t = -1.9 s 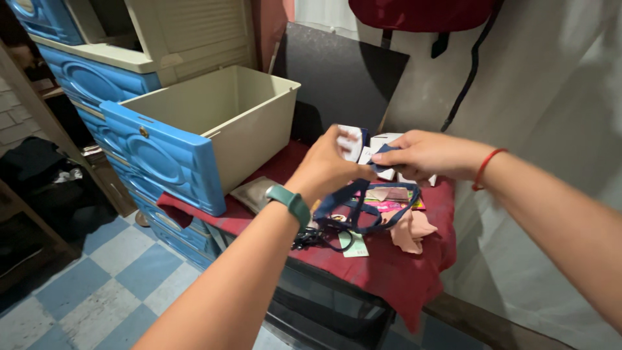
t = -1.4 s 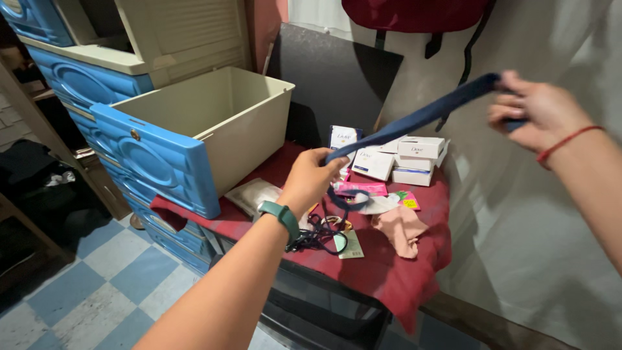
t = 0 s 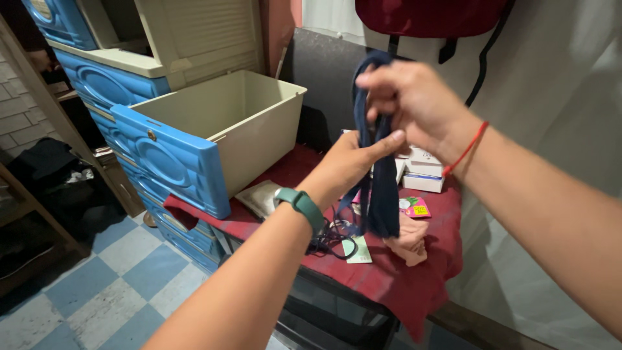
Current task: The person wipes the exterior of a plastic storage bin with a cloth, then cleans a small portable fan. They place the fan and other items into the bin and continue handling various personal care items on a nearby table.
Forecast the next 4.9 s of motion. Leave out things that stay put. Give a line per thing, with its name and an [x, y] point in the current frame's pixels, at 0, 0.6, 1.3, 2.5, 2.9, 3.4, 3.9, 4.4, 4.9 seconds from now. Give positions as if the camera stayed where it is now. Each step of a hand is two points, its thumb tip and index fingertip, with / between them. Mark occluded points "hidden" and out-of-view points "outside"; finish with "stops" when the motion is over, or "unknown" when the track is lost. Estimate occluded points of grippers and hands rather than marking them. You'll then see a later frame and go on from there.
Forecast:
navy blue fabric strap: [379, 156] [348, 165] [381, 206] [409, 191] [423, 190] [399, 176] [446, 174] [402, 179] [444, 153]
thin dark cord: [330, 241] [330, 241] [330, 241] [343, 181] [348, 184] [356, 192] [337, 168] [368, 186] [396, 157]
left hand: [398, 137]/[401, 149] [353, 134]/[343, 147] [342, 144]/[335, 153] [300, 149]/[299, 145] [274, 145]/[275, 146] [365, 196]/[348, 154] [329, 165]/[333, 167] [359, 146]/[353, 130] [351, 195]/[349, 200]
right hand: [371, 79]/[375, 82] [401, 189]/[389, 175] [352, 177]/[343, 176] [376, 161]/[384, 170] [392, 161]/[389, 165] [363, 156]/[358, 152] [405, 157]/[400, 150] [374, 152]/[369, 154] [429, 119]/[427, 120]

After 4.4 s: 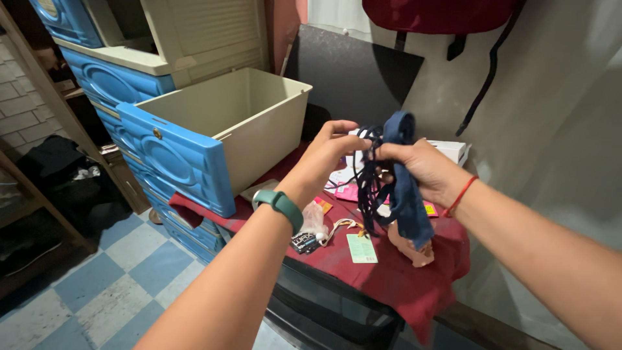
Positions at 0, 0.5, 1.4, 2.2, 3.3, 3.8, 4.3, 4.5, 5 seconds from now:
navy blue fabric strap: [404, 177] [447, 151] [398, 184] [427, 175] [379, 175] [367, 230] [360, 213] [367, 189] [377, 184]
thin dark cord: [368, 185] [398, 154] [360, 194] [340, 184] [362, 186] [367, 241] [353, 220] [359, 200] [369, 193]
translucent drawstring pouch with green tag: [307, 218] [307, 218] [307, 218] [307, 218] [307, 218] [286, 198] [322, 176] [331, 166] [339, 170]
left hand: [362, 144]/[355, 128] [354, 193]/[352, 199] [359, 142]/[358, 145] [339, 175]/[326, 179] [386, 202]/[382, 199] [307, 235]/[307, 212] [317, 181]/[314, 175] [321, 173]/[320, 170] [343, 177]/[339, 172]
right hand: [376, 151]/[372, 152] [432, 117]/[430, 118] [369, 147]/[366, 151] [391, 159]/[384, 146] [359, 161]/[355, 164] [336, 219]/[344, 219] [332, 194]/[339, 202] [343, 170]/[349, 176] [350, 167]/[353, 170]

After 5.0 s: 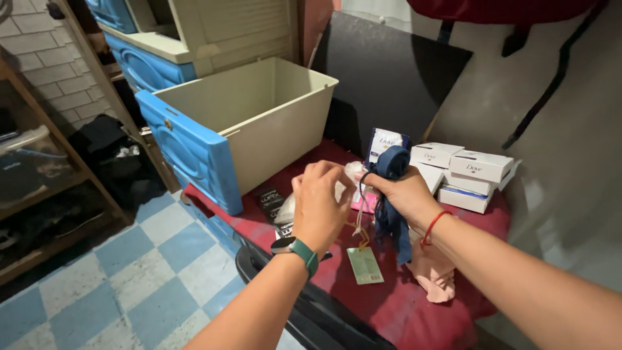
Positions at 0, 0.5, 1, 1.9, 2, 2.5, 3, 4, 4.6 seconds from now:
navy blue fabric strap: [393, 199] [418, 183] [388, 170] [401, 175] [387, 173] [386, 179] [399, 184] [410, 192] [407, 192]
thin dark cord: [377, 212] [404, 202] [398, 206] [397, 209] [385, 208] [385, 213] [387, 211] [398, 216] [388, 211]
translucent drawstring pouch with green tag: [345, 183] [333, 189] [344, 187] [325, 189] [324, 191] [314, 202] [318, 200] [322, 195] [328, 210]
left hand: [352, 189]/[347, 183] [345, 182]/[338, 163] [349, 176]/[353, 163] [330, 167]/[328, 154] [336, 166]/[335, 153] [331, 157]/[336, 152] [327, 157]/[332, 143] [322, 174]/[339, 179] [324, 184]/[333, 175]
right hand: [364, 177]/[368, 179] [385, 164]/[379, 158] [367, 176]/[373, 169] [365, 170]/[367, 164] [353, 171]/[358, 163] [350, 178]/[363, 180] [367, 164]/[375, 172] [379, 175]/[389, 182] [384, 162]/[382, 168]

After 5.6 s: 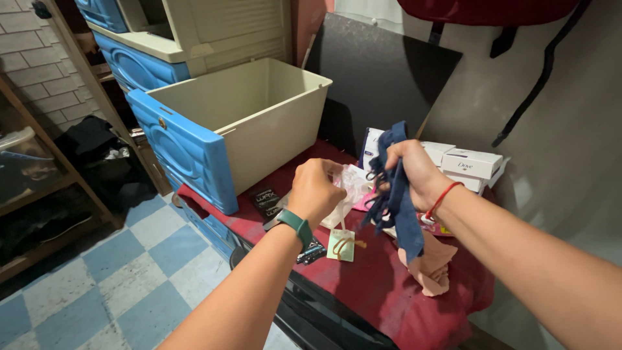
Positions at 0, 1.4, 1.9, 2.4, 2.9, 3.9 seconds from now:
navy blue fabric strap: [398, 191] [377, 214] [378, 225] [370, 216] [376, 206] [377, 202]
thin dark cord: [375, 199] [368, 226] [361, 219] [351, 213] [358, 222] hidden
translucent drawstring pouch with green tag: [347, 192] [331, 209] [332, 208] [294, 197] [304, 183] [333, 164]
left hand: [342, 189]/[339, 166] [351, 186]/[349, 169] [355, 175]/[362, 164] [353, 183]/[352, 170] [358, 182]/[352, 181] [367, 184]/[364, 189]
right hand: [388, 160]/[388, 165] [355, 203]/[351, 197] [352, 197]/[353, 203] [359, 188]/[352, 194] [365, 183]/[360, 186] [373, 182]/[371, 183]

